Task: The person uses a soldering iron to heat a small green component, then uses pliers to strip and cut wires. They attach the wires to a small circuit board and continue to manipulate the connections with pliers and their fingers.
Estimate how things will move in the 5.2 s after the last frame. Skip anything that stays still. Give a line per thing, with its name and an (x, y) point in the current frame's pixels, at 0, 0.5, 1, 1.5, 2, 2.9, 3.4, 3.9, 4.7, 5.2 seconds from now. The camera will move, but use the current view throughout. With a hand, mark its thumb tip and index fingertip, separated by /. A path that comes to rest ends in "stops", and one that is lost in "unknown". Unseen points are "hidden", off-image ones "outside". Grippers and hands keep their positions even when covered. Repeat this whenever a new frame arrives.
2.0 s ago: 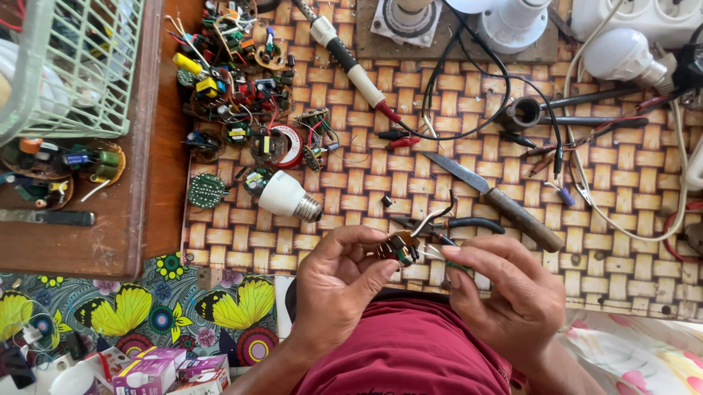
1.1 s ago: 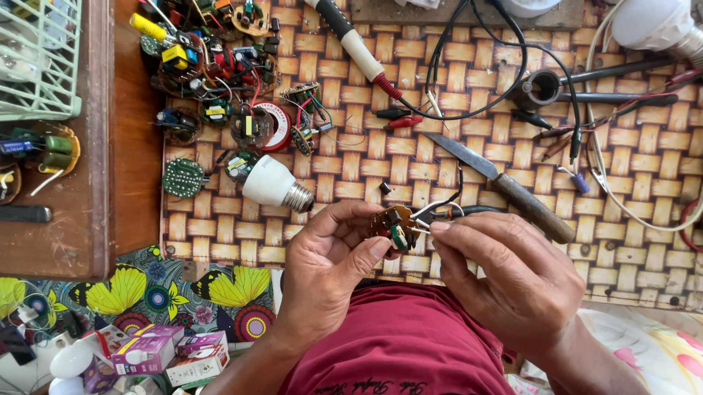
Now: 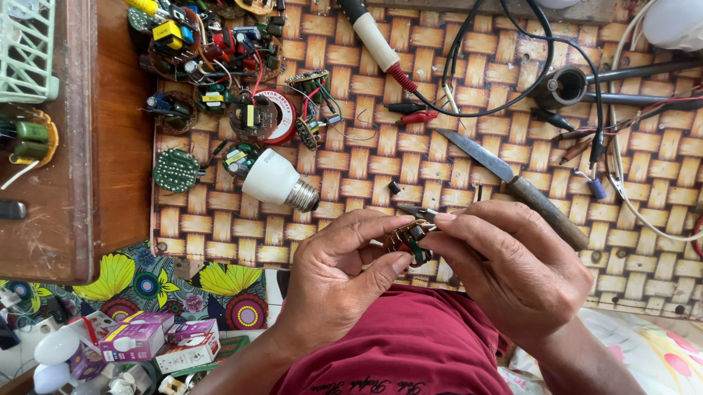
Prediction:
small round brown circuit board with black and white wires: (409, 239) (407, 239) (405, 238) (406, 238) (401, 229) (399, 228) (400, 230) (400, 226) stops
small green component with two white leads: (431, 227) (430, 226) (434, 222) (436, 223) (444, 241) (440, 239) (467, 238) (460, 234) (445, 236) (451, 239)
left hand: (406, 259)/(408, 222) (406, 258)/(408, 221) (406, 256)/(408, 219) (404, 256)/(406, 219) (397, 251)/(394, 209) (394, 249)/(388, 211) (392, 250)/(374, 217) (393, 249)/(374, 216) (393, 243)/(382, 210) (391, 241)/(381, 208)
right hand: (427, 233)/(446, 221) (424, 232)/(443, 217) (423, 227)/(441, 209) (422, 231)/(445, 209) (449, 244)/(460, 235) (446, 246)/(454, 240) (473, 245)/(482, 230) (459, 238)/(473, 227) (442, 242)/(459, 230) (452, 248)/(467, 236)

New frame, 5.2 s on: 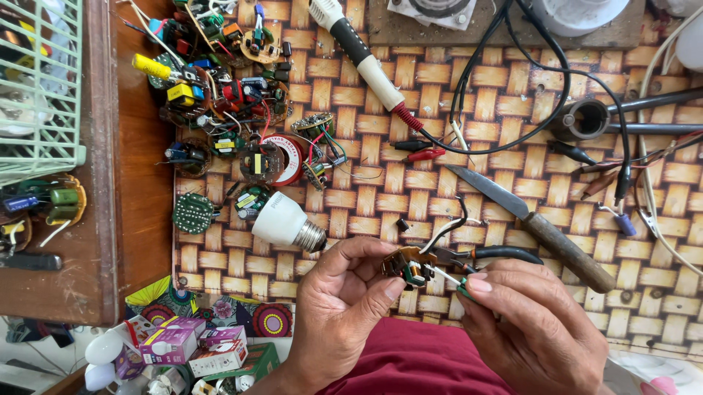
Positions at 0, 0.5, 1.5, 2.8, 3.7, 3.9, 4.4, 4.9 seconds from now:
small round brown circuit board with black and white wires: (409, 267) (418, 289) (415, 301) (411, 287) (408, 278) stops
small green component with two white leads: (461, 285) (470, 311) (461, 321) (455, 311) (443, 293) (442, 295) (446, 300) (448, 301)
left hand: (400, 285)/(389, 252) (411, 312)/(398, 276) (411, 326)/(402, 287) (406, 307)/(397, 267) (398, 294)/(396, 259) stops
right hand: (463, 294)/(478, 284) (471, 314)/(488, 309) (462, 321)/(476, 316) (455, 312)/(465, 304) (450, 304)/(455, 294) stops

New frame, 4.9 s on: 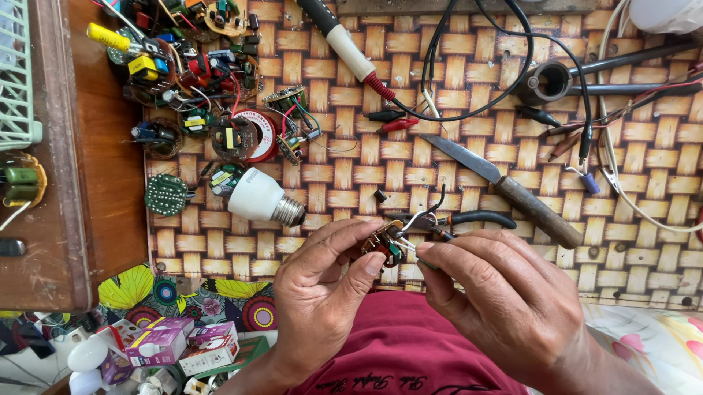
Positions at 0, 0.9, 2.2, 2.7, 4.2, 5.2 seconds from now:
small green component with two white leads: (422, 258) (412, 248) (408, 241) (402, 240) (396, 242) (425, 254)
left hand: (378, 257)/(375, 225) (382, 264)/(375, 234) (382, 264)/(375, 231) (384, 261)/(376, 229) (365, 246)/(368, 222) (384, 255)/(371, 210)
right hand: (421, 264)/(429, 253) (420, 265)/(427, 248) (423, 266)/(422, 242) (415, 266)/(415, 245) (403, 269)/(406, 250) (414, 258)/(424, 240)

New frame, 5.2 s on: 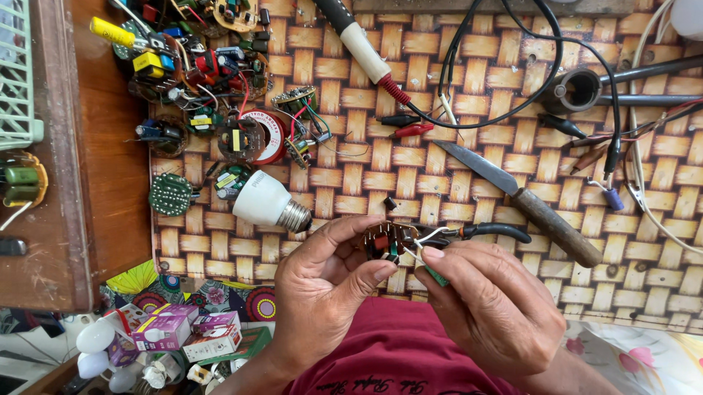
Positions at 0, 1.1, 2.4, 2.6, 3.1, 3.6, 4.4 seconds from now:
small round brown circuit board with black and white wires: (391, 241) (387, 240) (399, 250) (399, 250) (409, 243) stops
small green component with two white leads: (433, 271) (430, 263) (418, 257) (439, 273) (445, 268) (438, 241) (441, 235)
left hand: (390, 268)/(378, 220) (393, 269)/(372, 222) (402, 281)/(390, 230) (404, 280)/(388, 230) (405, 262)/(409, 215) (395, 244)/(407, 212) (399, 234)/(406, 208)
right hand: (421, 274)/(433, 256) (419, 263)/(433, 248) (429, 279)/(424, 266) (444, 285)/(442, 255) (438, 275)/(452, 258) (429, 249)/(439, 225) (432, 244)/(443, 219)

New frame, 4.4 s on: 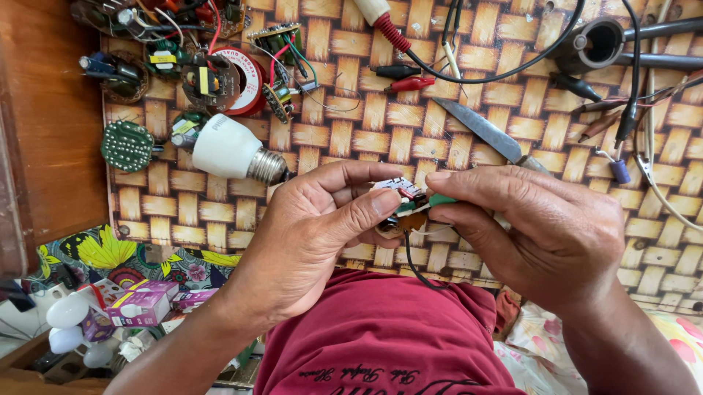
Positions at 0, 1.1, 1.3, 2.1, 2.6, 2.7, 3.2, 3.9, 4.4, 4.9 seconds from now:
small round brown circuit board with black and white wires: (399, 206) (390, 214) (389, 210) (391, 210) (393, 210) (394, 211) (391, 209) (388, 210) (384, 224) (374, 239)
small green component with two white leads: (439, 200) (434, 211) (437, 210) (436, 211) (437, 210) (438, 212) (435, 210) (431, 210) (423, 251) (423, 256)
left hand: (391, 199)/(400, 172) (378, 223)/(387, 186) (390, 256)/(388, 183) (389, 247)/(385, 181) (390, 247)/(387, 180) (392, 248)/(389, 180) (390, 245)/(389, 179) (387, 248)/(384, 181) (381, 256)/(370, 196) (381, 272)/(357, 225)
right hand: (429, 210)/(442, 182) (426, 226)/(433, 197) (427, 222)/(437, 193) (430, 222)/(441, 200) (429, 222)/(442, 195) (429, 223)/(442, 195) (423, 223)/(439, 193) (419, 219)/(434, 192) (430, 297)/(425, 268) (421, 287)/(426, 264)

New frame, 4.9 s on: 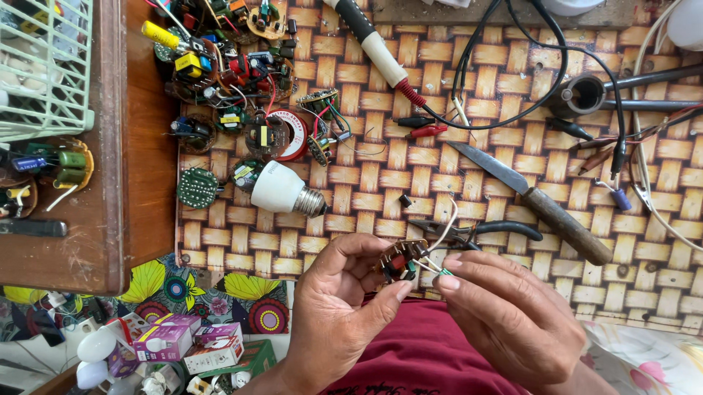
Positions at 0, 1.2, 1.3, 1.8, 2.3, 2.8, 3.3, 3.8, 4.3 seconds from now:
small round brown circuit board with black and white wires: (401, 261) (392, 243) (396, 232) (398, 217) stops
small green component with two white leads: (445, 273) (456, 268) (464, 268) (468, 291) (462, 319) (458, 329) (454, 339) (447, 320) (429, 303)
knife with wooden handle: (531, 196) (531, 196) (531, 196) (531, 196) (535, 193) (488, 248) (480, 292) (479, 278) (447, 267)
left hand: (408, 289)/(387, 249) (400, 269)/(368, 224) (403, 256)/(380, 217) (453, 290)/(450, 265) (461, 307)/(468, 285) (459, 313)/(460, 282) (472, 322)/(475, 295) (462, 300)/(464, 278) (443, 287)/(447, 266)
right hand: (445, 301)/(448, 280) (456, 289)/(463, 274) (461, 285)/(473, 271) (462, 301)/(479, 305) (540, 217)/(551, 196) (512, 296)/(501, 253) (495, 312)/(482, 282) (502, 297)/(488, 265) (467, 274)/(454, 244)

